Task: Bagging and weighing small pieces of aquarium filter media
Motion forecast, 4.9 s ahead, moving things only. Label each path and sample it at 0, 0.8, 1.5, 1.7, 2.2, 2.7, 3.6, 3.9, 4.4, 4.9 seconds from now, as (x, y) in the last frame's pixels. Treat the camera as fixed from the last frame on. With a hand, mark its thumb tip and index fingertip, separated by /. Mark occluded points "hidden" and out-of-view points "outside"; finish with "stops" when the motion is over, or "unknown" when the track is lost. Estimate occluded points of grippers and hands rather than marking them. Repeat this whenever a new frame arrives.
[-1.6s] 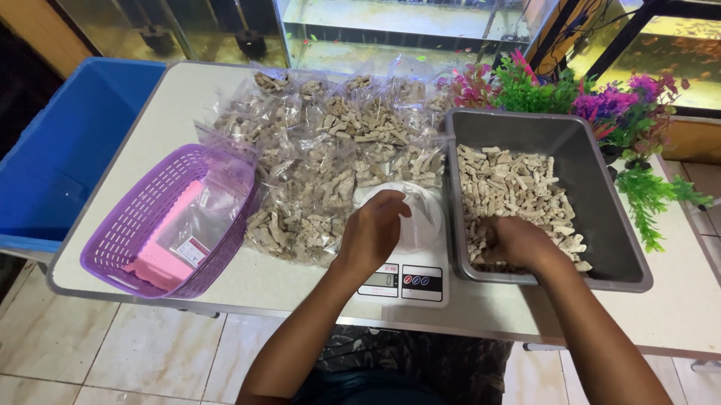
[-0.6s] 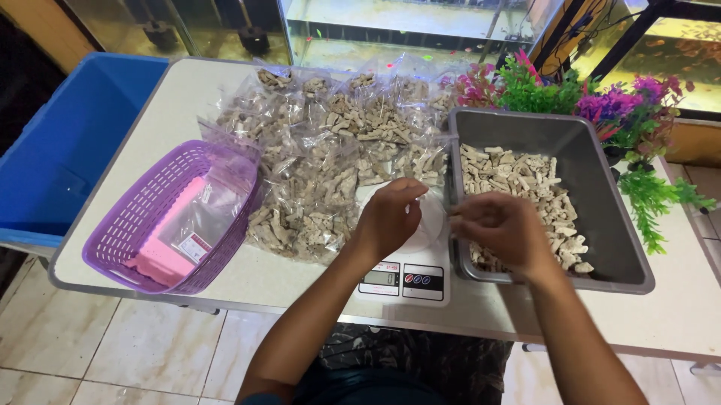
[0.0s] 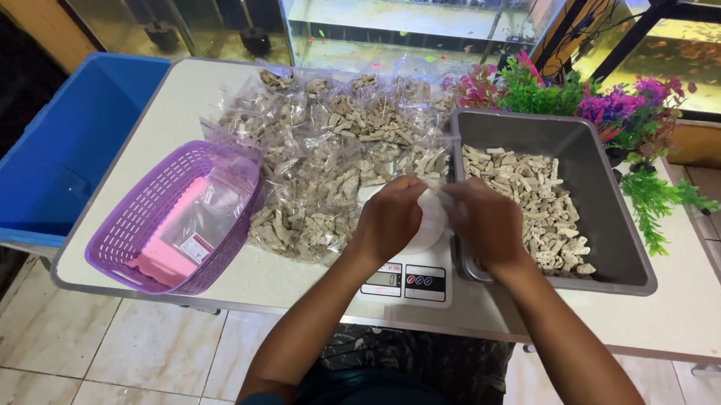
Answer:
left hand: (409, 199)/(429, 193) (408, 213)/(425, 207) (408, 218)/(423, 213) (407, 218)/(423, 212) (410, 212)/(423, 205) (413, 203)/(429, 197) (410, 222)/(427, 219) (404, 222)/(419, 219) stops
right hand: (448, 206)/(444, 191) (481, 252)/(478, 237) (480, 254)/(479, 238) (483, 257)/(483, 242) (498, 226)/(499, 204) (425, 219)/(415, 203) (487, 251)/(488, 220) (516, 230)/(530, 190) (541, 249)/(548, 232) (565, 260)/(552, 235)

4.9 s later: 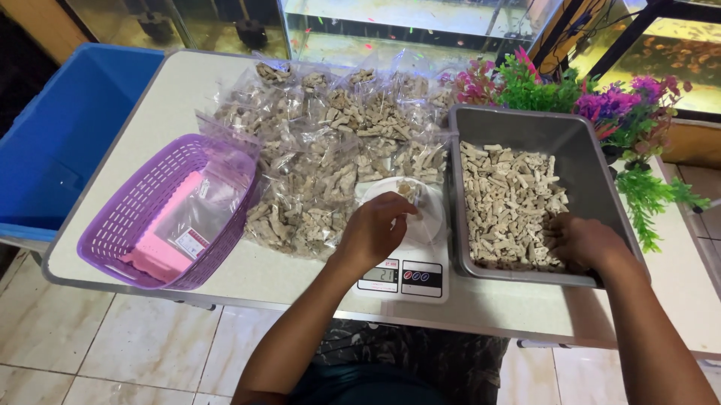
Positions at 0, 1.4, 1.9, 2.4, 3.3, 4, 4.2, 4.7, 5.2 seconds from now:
left hand: (400, 218)/(417, 216) (404, 212)/(420, 208) (407, 209)/(418, 200) (400, 193)/(415, 188) (392, 194)/(408, 192) (412, 226)/(422, 220) (392, 221)/(405, 215) (364, 221)/(372, 216) (367, 232)/(375, 228)
right hand: (558, 257)/(546, 232) (519, 234)/(528, 218) (412, 206)/(414, 205) (427, 212)/(430, 197) (449, 196)/(439, 195) (438, 219)/(432, 213) (473, 206)/(475, 188) (486, 261)/(488, 242) (482, 260)/(477, 238)

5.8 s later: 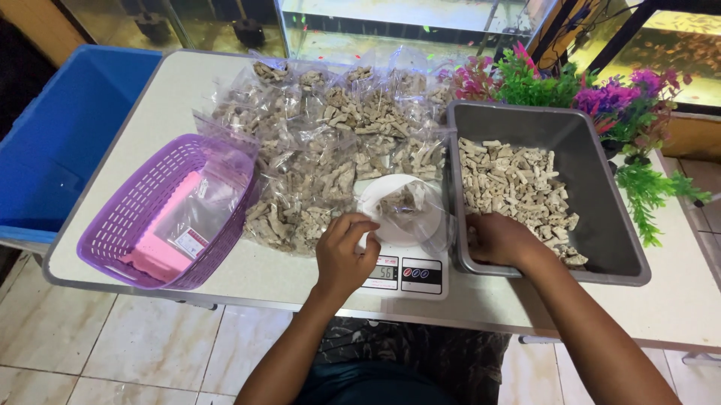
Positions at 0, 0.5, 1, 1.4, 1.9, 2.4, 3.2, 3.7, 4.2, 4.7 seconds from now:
left hand: (369, 234)/(378, 230) (360, 234)/(369, 230) (361, 234)/(369, 230) (358, 236)/(368, 231) (359, 235)/(368, 230) (356, 234)/(366, 229) stops
right hand: (467, 251)/(462, 228) (466, 245)/(468, 233) (465, 259)/(469, 248) (468, 266)/(458, 242) (462, 258)/(459, 240) (486, 221)/(482, 204) (478, 181)/(470, 171) (468, 254)/(468, 235) (482, 258)/(484, 222) (483, 259)/(488, 228)

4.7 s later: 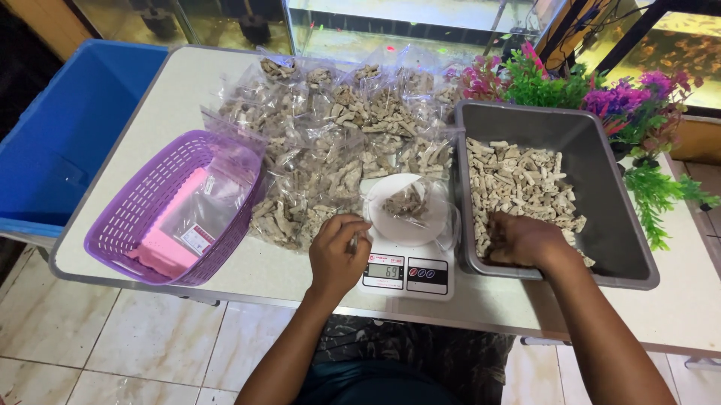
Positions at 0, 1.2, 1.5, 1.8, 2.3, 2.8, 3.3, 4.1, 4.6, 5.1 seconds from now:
small bunch of beige coral pieces: hidden (508, 243) (504, 225) (452, 207) (438, 196) hidden hidden hidden hidden hidden
right hand: (488, 260)/(494, 229) (507, 259)/(501, 245) (499, 240)/(491, 231) (447, 233)/(439, 215) (427, 219)/(424, 183) (451, 184)/(443, 173) (465, 255)/(464, 222) (479, 262)/(469, 229) (483, 257)/(475, 246) (490, 247)/(484, 232)

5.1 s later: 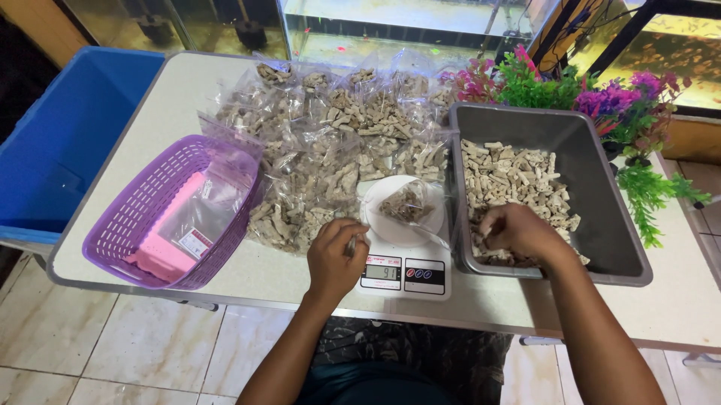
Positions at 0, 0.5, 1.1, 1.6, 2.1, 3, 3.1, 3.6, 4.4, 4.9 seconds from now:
right hand: (486, 247)/(480, 232) (432, 218)/(437, 199) (493, 192)/(485, 182) (473, 252)/(475, 219) (472, 250)/(476, 226) (479, 251)/(480, 239) (478, 252)/(479, 240) (483, 221)/(482, 205) (489, 219)/(493, 210) (485, 257)/(481, 254)

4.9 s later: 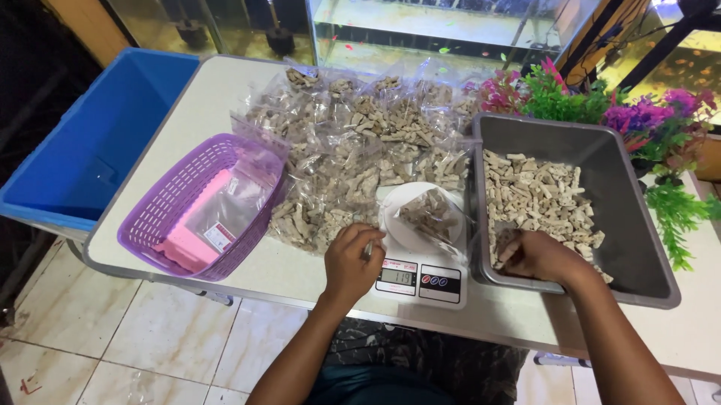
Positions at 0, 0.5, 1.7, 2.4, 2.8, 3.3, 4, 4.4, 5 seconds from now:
clear plastic bag of filter media: (430, 217) (430, 217) (436, 211) (443, 209) (433, 210) (434, 210) (429, 216) stops
small bunch of beige coral pieces: (505, 252) (512, 239) hidden hidden hidden hidden hidden hidden hidden
left hand: (374, 243)/(384, 239) (377, 243)/(386, 237) (444, 227)/(443, 219) (417, 208)/(419, 210) (411, 190)/(417, 188) (413, 200)/(417, 195) (410, 223)/(403, 212) (397, 231)/(391, 223) (393, 235)/(389, 229)
right hand: (503, 269)/(498, 266) (513, 257)/(505, 238) (464, 226)/(455, 198) (471, 214)/(457, 190) (472, 205)/(453, 190) (465, 217)/(453, 198) (483, 257)/(481, 231) (485, 268)/(485, 243) (482, 262)/(494, 244)

